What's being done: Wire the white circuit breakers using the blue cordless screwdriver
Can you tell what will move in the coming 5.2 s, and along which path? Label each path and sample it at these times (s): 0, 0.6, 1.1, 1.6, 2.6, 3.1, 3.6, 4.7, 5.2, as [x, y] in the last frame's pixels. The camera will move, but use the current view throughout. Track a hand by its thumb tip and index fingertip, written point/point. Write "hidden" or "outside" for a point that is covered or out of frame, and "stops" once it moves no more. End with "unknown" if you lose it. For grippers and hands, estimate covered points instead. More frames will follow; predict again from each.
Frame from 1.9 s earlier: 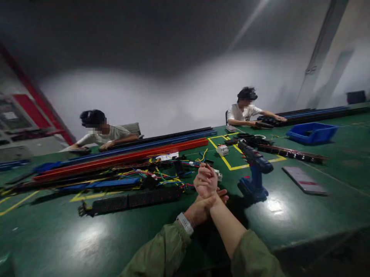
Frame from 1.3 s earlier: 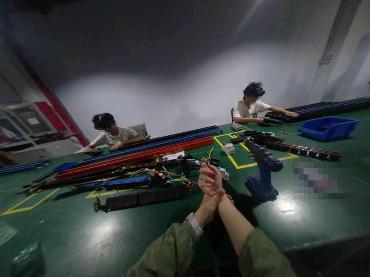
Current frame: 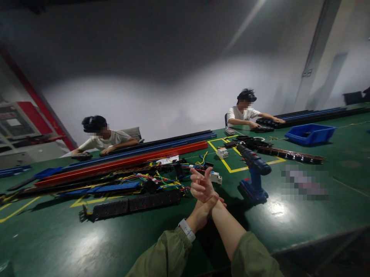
white circuit breaker: [216, 178] [216, 178] [216, 178] [216, 178] [216, 178] [216, 178] [212, 176] [203, 186] [204, 187]
left hand: [216, 196]/[219, 195] [215, 198]/[217, 194] [217, 199]/[218, 195] [215, 196]/[218, 195] [215, 198]/[220, 195] [215, 197]/[215, 191] [199, 190]/[197, 182] [196, 188]/[198, 189] [197, 188]/[199, 187]
right hand: [206, 166]/[193, 169] [204, 173]/[193, 171] [201, 170]/[197, 168] [205, 167]/[195, 168] [205, 167]/[196, 170] [210, 164]/[202, 165] [214, 176]/[217, 167] [205, 190]/[203, 182] [205, 190]/[203, 183]

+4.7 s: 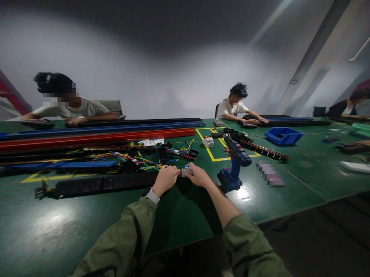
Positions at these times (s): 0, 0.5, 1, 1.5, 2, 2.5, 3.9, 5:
blue cordless screwdriver: [235, 163] [235, 163] [235, 163] [235, 163] [228, 169] [219, 176] [204, 204] [204, 204]
left hand: [179, 173]/[181, 173] [180, 173]/[182, 172] [185, 178]/[186, 165] [185, 171]/[185, 170] [186, 169]/[184, 167] [186, 169]/[184, 166] [186, 169]/[185, 167] [186, 170]/[188, 168]
right hand: [187, 175]/[187, 168] [188, 175]/[187, 168] [190, 175]/[187, 170] [203, 171]/[203, 162] unknown

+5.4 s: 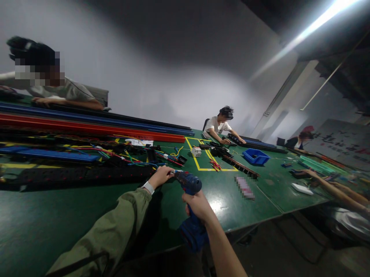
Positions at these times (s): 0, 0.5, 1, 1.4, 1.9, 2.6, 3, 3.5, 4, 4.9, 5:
right hand: [184, 197]/[184, 192] [185, 198]/[184, 190] [186, 198]/[184, 186] [186, 198]/[183, 185] [185, 198]/[183, 192] [185, 198]/[184, 193] [185, 198]/[184, 194] [185, 198]/[184, 192] stops

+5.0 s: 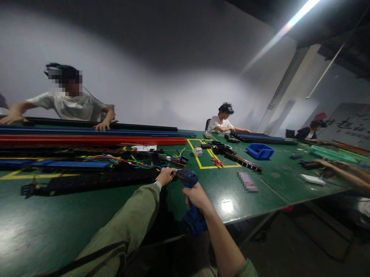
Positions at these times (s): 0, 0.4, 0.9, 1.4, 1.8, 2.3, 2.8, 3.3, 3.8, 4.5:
right hand: [185, 192]/[182, 185] [181, 188]/[182, 187] [184, 190]/[185, 193] stops

